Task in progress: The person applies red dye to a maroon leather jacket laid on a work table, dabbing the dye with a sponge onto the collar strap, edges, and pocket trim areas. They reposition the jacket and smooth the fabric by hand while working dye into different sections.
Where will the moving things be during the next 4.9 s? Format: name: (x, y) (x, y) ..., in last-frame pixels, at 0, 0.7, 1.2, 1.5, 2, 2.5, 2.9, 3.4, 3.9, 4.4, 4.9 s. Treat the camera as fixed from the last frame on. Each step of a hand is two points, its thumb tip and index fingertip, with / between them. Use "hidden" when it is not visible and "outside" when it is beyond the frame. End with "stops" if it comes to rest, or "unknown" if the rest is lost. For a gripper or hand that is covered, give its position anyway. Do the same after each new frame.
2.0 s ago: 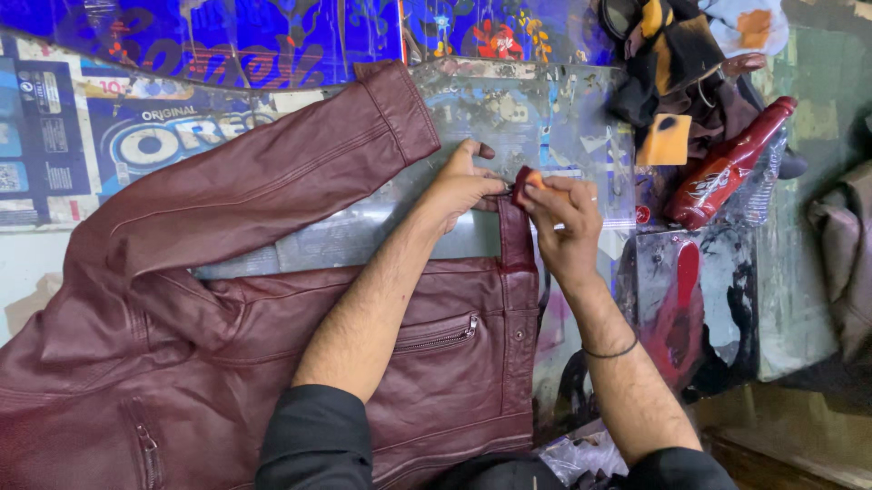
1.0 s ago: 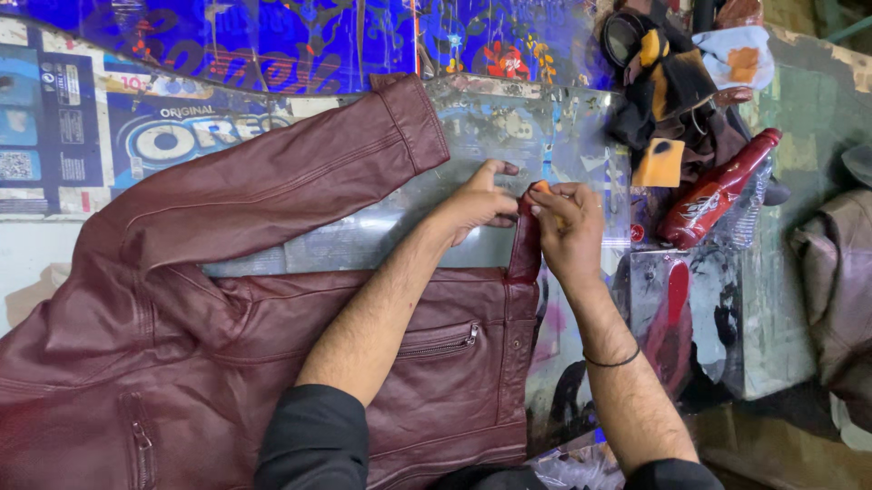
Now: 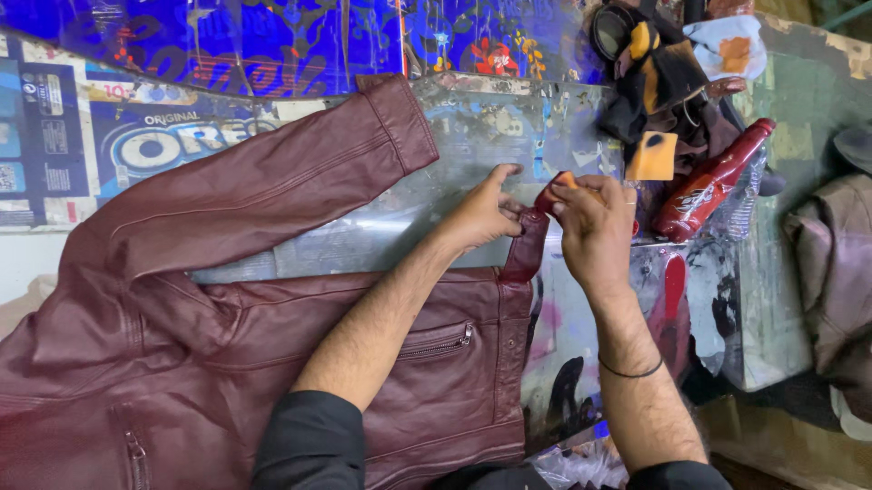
orange sponge stained with red dye: (556, 191) (562, 247) (546, 307) (536, 316) (508, 316) (499, 333) (526, 379) (586, 348) (593, 331) (581, 354) (551, 362)
maroon leather jacket: (252, 354) (252, 339) (224, 353) (212, 363) (214, 363) (206, 364) (227, 365) (258, 354) (260, 358) (255, 341) (385, 306)
left hand: (521, 232)/(526, 171) (513, 242)/(524, 218) (444, 321)/(464, 292) (429, 359)/(429, 349) (454, 366)/(431, 356) (449, 368)/(432, 365) (469, 364)/(468, 348) (546, 341)/(565, 335) (549, 332)/(569, 314) (515, 310)/(536, 290) (470, 267)/(499, 265)
right hand: (554, 212)/(550, 195) (570, 255)/(578, 234) (536, 324)/(555, 303) (518, 333)/(537, 319) (496, 335)/(501, 321) (482, 365)/(500, 350) (506, 407)/(532, 402) (572, 368)/(580, 366) (585, 346)/(591, 343) (567, 367)/(585, 359) (548, 380)/(569, 358)

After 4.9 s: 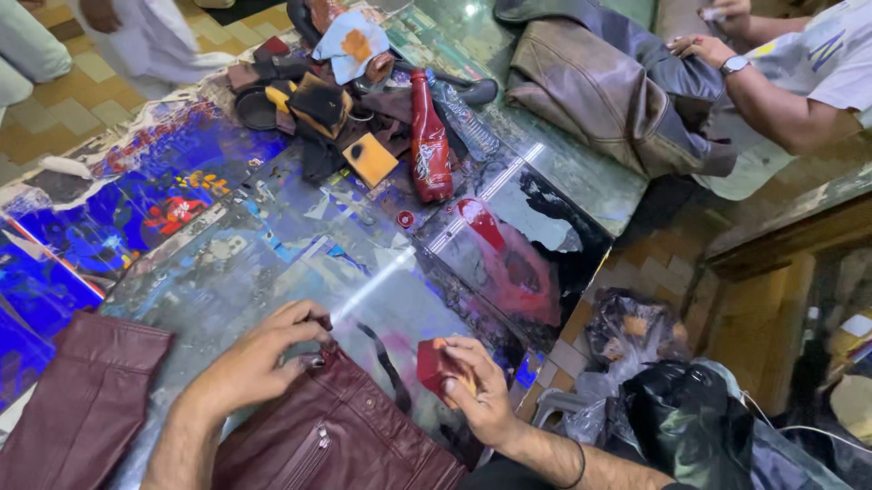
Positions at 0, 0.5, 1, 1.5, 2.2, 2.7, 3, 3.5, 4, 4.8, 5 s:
orange sponge stained with red dye: (440, 369) (429, 382) (395, 311) (368, 283) (371, 296) (402, 236) (479, 319) (494, 361) (480, 366) (445, 328) (388, 318)
maroon leather jacket: (293, 442) (316, 440) outside outside outside outside outside outside outside outside outside
left hand: (301, 369)/(322, 346) (308, 324)/(315, 300) (361, 280)/(353, 245) (378, 256)/(367, 220) (372, 268)/(365, 227) (338, 277)/(345, 240) (286, 278)/(300, 244) (319, 384)/(300, 365) (371, 393)/(329, 372) (388, 384)/(364, 376) (398, 386)/(365, 380)
right hand: (450, 384)/(449, 353) (446, 386)/(436, 353) (398, 329)/(393, 317) (370, 300)/(352, 295) (370, 312)/(355, 313) (407, 249)/(401, 235) (488, 327)/(484, 303) (503, 372)/(501, 346) (488, 374)/(482, 348) (454, 339)/(450, 311) (403, 333)/(393, 318)

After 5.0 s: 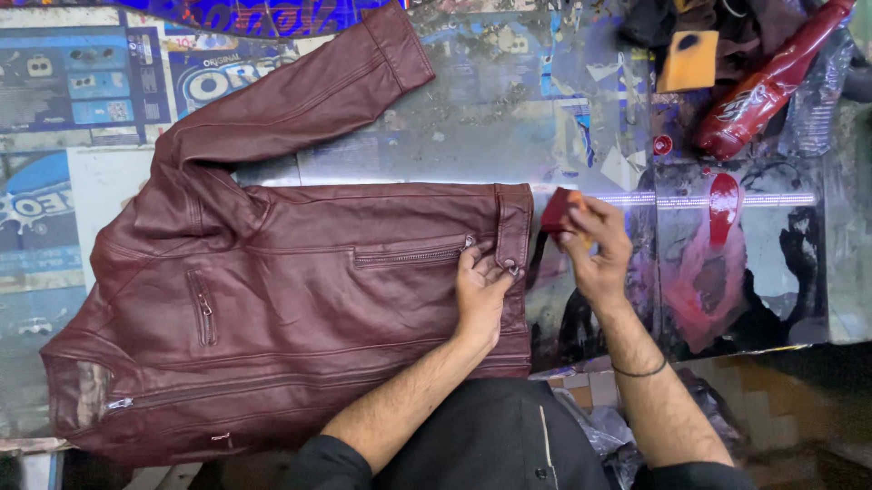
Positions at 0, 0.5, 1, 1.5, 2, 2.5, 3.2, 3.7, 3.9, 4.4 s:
orange sponge stained with red dye: (563, 214) (534, 274) (523, 226) (517, 233) (558, 256) (593, 291) (548, 200) (527, 202) (518, 224) (519, 218)
left hand: (514, 270)/(492, 243) (514, 283)/(488, 246) (524, 287)/(496, 252) (530, 284)/(497, 247) (518, 302)/(496, 247) (503, 194)/(504, 138) (526, 190)/(504, 107) (521, 180)/(500, 99) stops
right hand: (560, 236)/(569, 216) (539, 294)/(534, 278) (551, 242)/(521, 233) (550, 247)/(520, 242) (578, 274)/(561, 265) (597, 304)/(610, 279) (539, 214)/(539, 204) (526, 219)/(522, 210) (534, 236)/(511, 229) (540, 230)/(521, 219)

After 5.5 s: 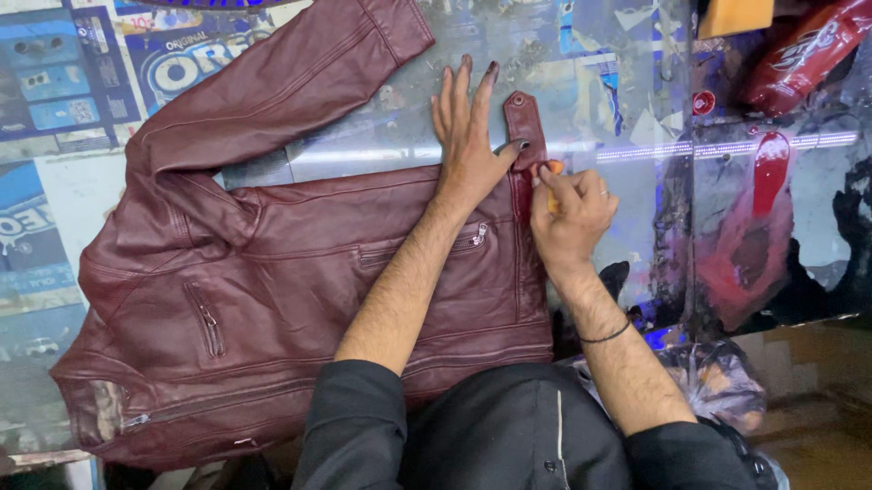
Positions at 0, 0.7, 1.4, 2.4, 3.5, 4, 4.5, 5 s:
orange sponge stained with red dye: (549, 178) (536, 176) (563, 221) (532, 199) (565, 230) (554, 225) (561, 230) (548, 214)
maroon leather jacket: (293, 272) (291, 260) (285, 263) (294, 266) (294, 267) (299, 265) (303, 262) (309, 260)
left hand: (522, 146)/(492, 67) (508, 146)/(477, 69) (503, 196)/(515, 178) (495, 237)/(499, 221) (511, 219)/(511, 188) (523, 208)/(511, 200) (523, 216)/(527, 191) (527, 202)/(528, 163)
right hand: (540, 182)/(541, 175) (527, 186)/(526, 177) (564, 230)/(573, 213) (538, 219)/(525, 209) (558, 230)/(574, 214) (544, 229)/(558, 223) (547, 235)/(567, 220) (544, 213)/(553, 210)

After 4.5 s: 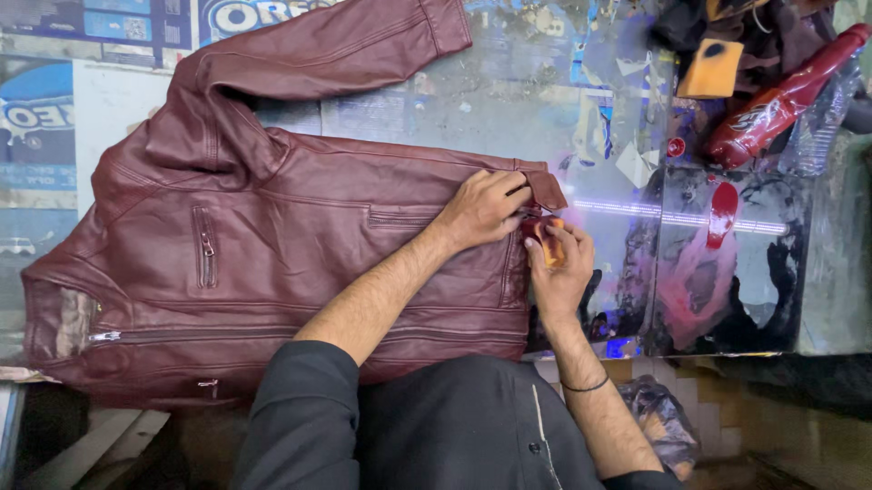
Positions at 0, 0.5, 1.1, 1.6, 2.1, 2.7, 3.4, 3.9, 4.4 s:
orange sponge stained with red dye: (545, 238) (535, 225) (535, 222) (536, 219) (524, 219) (561, 232) (516, 209) (510, 210) (531, 208)
left hand: (514, 219)/(523, 196) (519, 209)/(525, 173) (511, 194)/(534, 160) (506, 197)/(531, 164) (502, 200)/(527, 168) (503, 201)/(531, 159) (500, 190)/(526, 152) (497, 188)/(525, 152) (491, 190)/(517, 150)
right hand: (532, 242)/(552, 230) (532, 223)/(540, 222) (528, 218)/(535, 215) (526, 219)/(532, 217) (527, 233)/(526, 222) (564, 230)/(576, 226) (524, 236)/(511, 219) (523, 232)/(507, 218) (524, 226)/(522, 212)

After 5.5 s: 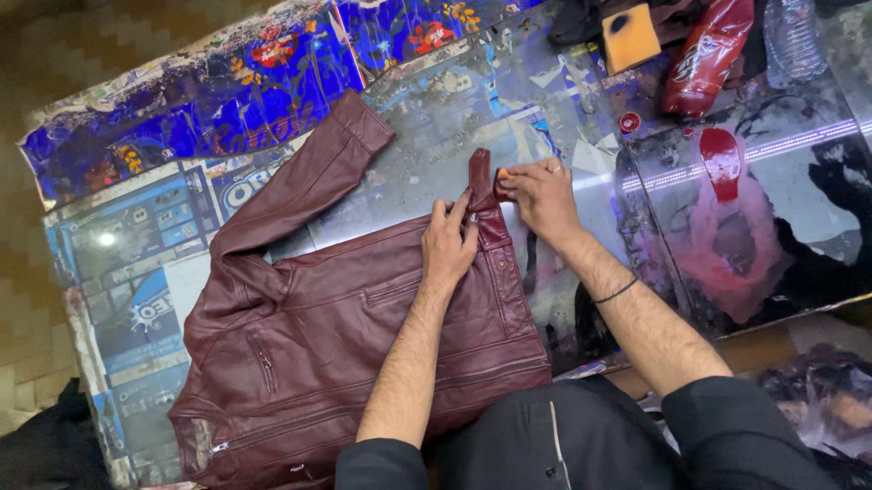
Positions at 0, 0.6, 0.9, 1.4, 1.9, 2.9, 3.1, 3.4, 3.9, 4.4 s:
orange sponge stained with red dye: (504, 182) (519, 192) (501, 187) (504, 185) (476, 186) (783, 191) (756, 195) (768, 223) (761, 229) (754, 235)
maroon leather jacket: (327, 310) (323, 313) (320, 316) (326, 316) (322, 324) (354, 332) stops
left hand: (474, 225)/(469, 190) (467, 232)/(459, 212) (457, 232)/(456, 214) (507, 271)/(498, 252) (549, 273)/(543, 250) outside outside outside unknown
right hand: (509, 190)/(503, 183) (524, 211)/(518, 202) (508, 202)/(502, 194) (517, 196)/(507, 183) (499, 202)/(478, 200) (775, 210)/(780, 189) (765, 216)/(756, 197) (783, 227)/(779, 218) (783, 245)/(786, 247) (766, 248)/(754, 233)

